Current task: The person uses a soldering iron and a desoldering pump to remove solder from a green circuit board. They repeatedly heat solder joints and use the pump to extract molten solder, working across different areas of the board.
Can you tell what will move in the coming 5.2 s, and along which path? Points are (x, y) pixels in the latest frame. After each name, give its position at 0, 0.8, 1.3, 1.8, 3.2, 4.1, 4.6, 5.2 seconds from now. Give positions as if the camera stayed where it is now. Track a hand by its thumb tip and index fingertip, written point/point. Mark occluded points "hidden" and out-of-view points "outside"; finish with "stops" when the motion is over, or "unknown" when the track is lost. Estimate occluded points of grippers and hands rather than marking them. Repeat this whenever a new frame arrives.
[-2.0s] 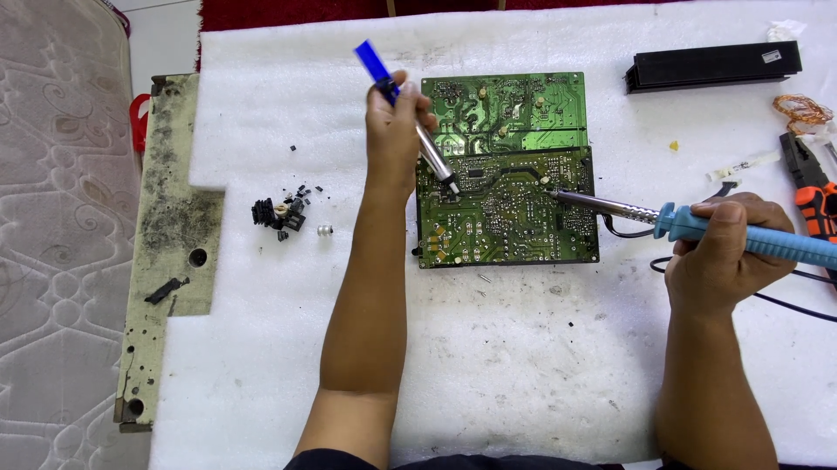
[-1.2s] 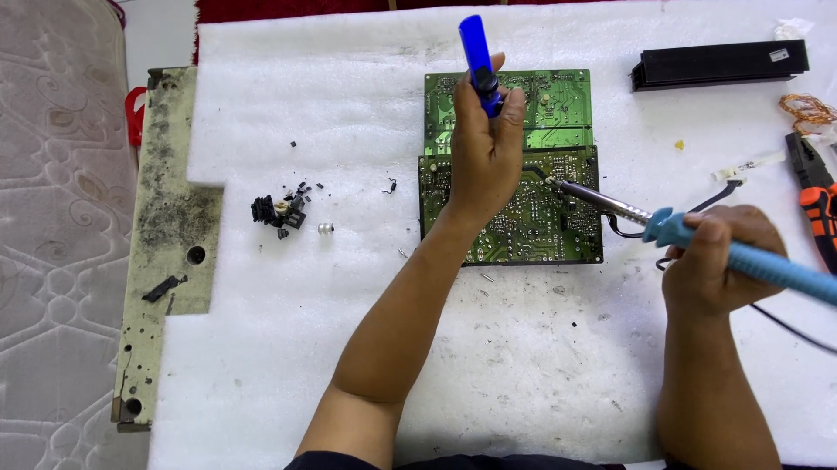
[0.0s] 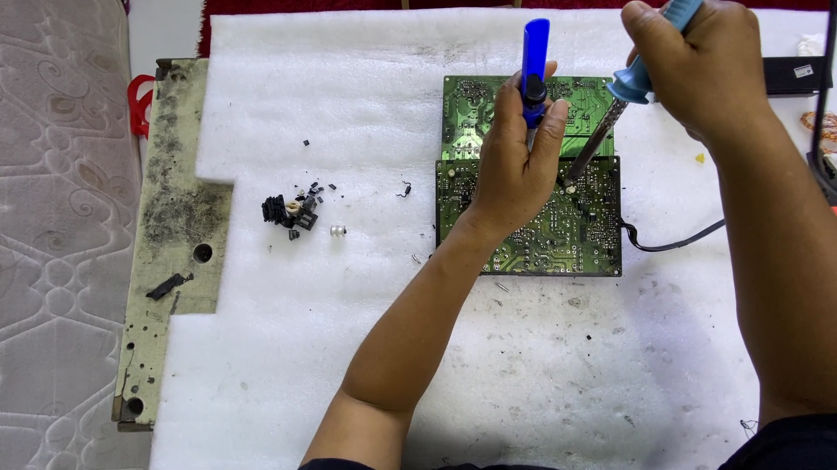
blue and silver desoldering pump: (534, 117) (536, 116) (537, 116) (534, 117) (501, 107) (520, 113) stops
soldering iron with light blue handle: (637, 78) (632, 76) (628, 79) (635, 92) (635, 105) (642, 100) (625, 105) (627, 104)
left hand: (559, 110)/(547, 66) (561, 112)/(547, 64) (563, 111)/(550, 66) (562, 114)/(547, 67) (520, 95)/(505, 52) (539, 105)/(528, 67) (533, 109)/(525, 74) (536, 110)/(530, 79)
right hand: (629, 6)/(629, 56) (621, 8)/(629, 51) (617, 14)/(629, 63) (628, 25)/(634, 68) (626, 47)/(624, 87) (644, 38)/(635, 84) (619, 45)/(620, 87) (620, 43)/(621, 88)

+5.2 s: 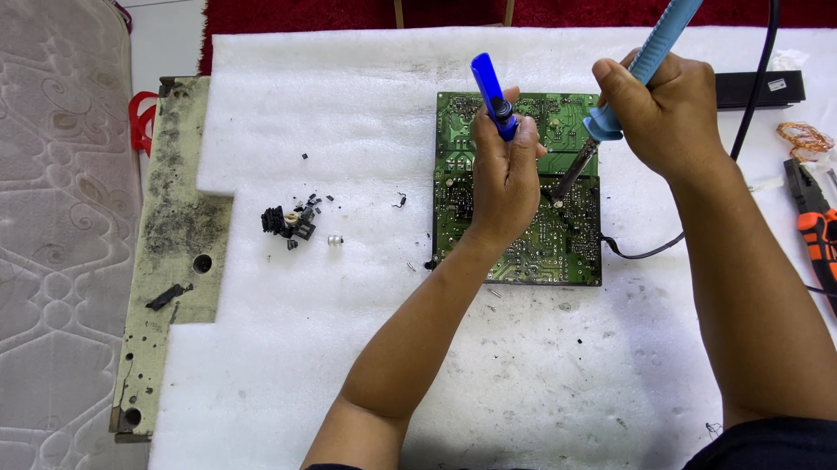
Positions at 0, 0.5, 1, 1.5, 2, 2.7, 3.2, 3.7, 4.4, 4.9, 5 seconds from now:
blue and silver desoldering pump: (509, 132) (512, 135) (514, 136) (511, 137) (508, 134) (514, 137) (519, 142) (511, 137) (437, 146) (446, 122) (472, 120)
soldering iron with light blue handle: (609, 119) (610, 118) (615, 123) (617, 124) (616, 123) (617, 119) (633, 110) (783, 207) (701, 241) (747, 203) (770, 178)
left hand: (524, 125)/(518, 96) (528, 129)/(520, 98) (530, 132)/(523, 99) (525, 132)/(518, 101) (522, 129)/(516, 101) (527, 131)/(521, 102) (534, 137)/(530, 108) (525, 126)/(543, 117) (378, 103)/(453, 154) (440, 92)/(462, 83) (487, 100)/(499, 94)
right hand: (601, 62)/(603, 103) (603, 63)/(605, 105) (612, 68)/(610, 109) (614, 70)/(610, 111) (614, 69)/(610, 109) (614, 64)/(613, 108) (635, 49)/(628, 89) outside/(799, 192) (757, 223)/(718, 236) (815, 185)/(771, 193) outside/(794, 167)

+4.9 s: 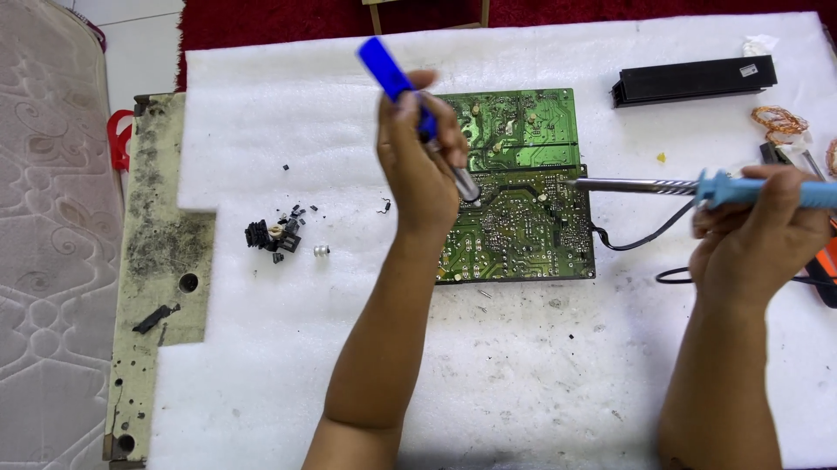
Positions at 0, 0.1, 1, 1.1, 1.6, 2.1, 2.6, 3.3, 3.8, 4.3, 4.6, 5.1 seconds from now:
blue and silver desoldering pump: (424, 127) (449, 123) (438, 181) stops
soldering iron with light blue handle: (726, 191) (747, 165) (636, 108) (634, 109) (626, 111) (627, 112) (627, 113) (627, 112) (604, 112) stops
left hand: (415, 97)/(437, 87) (462, 103)/(475, 96) (479, 212)/(466, 175) stops
right hand: (789, 170)/(749, 179) (830, 135)/(770, 153) (650, 43)/(645, 79) (647, 45)/(643, 81) (632, 48)/(633, 86) (635, 48)/(635, 88) (636, 48)/(637, 91) (635, 49)/(636, 90) (600, 58)/(610, 86) (605, 62)/(607, 92) stops

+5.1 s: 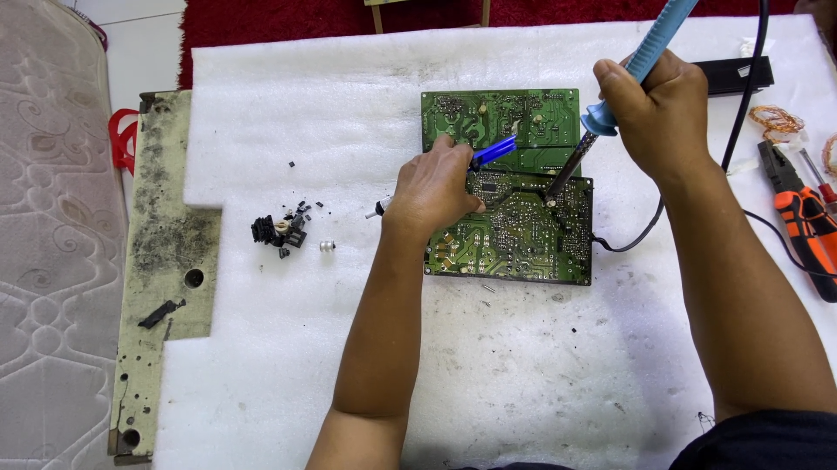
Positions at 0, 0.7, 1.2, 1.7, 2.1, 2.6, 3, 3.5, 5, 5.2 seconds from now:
blue and silver desoldering pump: (442, 180) (459, 160) (523, 134) (523, 138) (511, 135) (509, 136) (509, 136) (508, 138) (461, 145) (483, 147)
soldering iron with light blue handle: (604, 114) (611, 111) (614, 126) (605, 143) (627, 114) (626, 112) (621, 116) (626, 116) (628, 121) (638, 127)
left hand: (482, 211)/(468, 170) (509, 176)/(481, 135) (542, 133)/(551, 121) (548, 137)/(550, 127) (535, 129)/(534, 112) (530, 127)/(530, 114) (533, 127)/(528, 112) (526, 127)/(522, 110) (433, 108)/(449, 105) (473, 115)/(478, 105)
right hand: (601, 64)/(608, 92) (611, 61)/(620, 94) (610, 79)/(616, 100) (600, 104)/(610, 123) (626, 67)/(624, 95) (624, 67)/(619, 91) (620, 70)/(617, 92) (628, 70)/(623, 92) (633, 73)/(630, 102) (644, 81)/(638, 109)

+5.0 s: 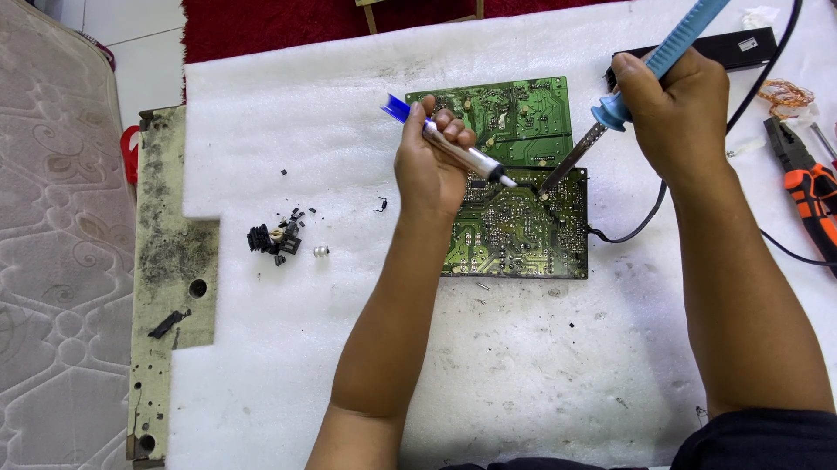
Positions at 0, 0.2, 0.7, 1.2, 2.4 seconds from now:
blue and silver desoldering pump: (449, 142) (467, 143) (472, 141) (493, 148) (433, 137)
soldering iron with light blue handle: (617, 107) (628, 113) (720, 107) (782, 131) (722, 173)
left hand: (418, 107)/(434, 102) (455, 112)/(460, 101) (480, 128)/(474, 106) (504, 136)/(505, 118) (420, 108)/(451, 99)
right hand: (618, 57)/(617, 87) (631, 64)/(626, 94) (771, 56)/(744, 92) (826, 108)/(796, 121) (766, 169)/(795, 125)

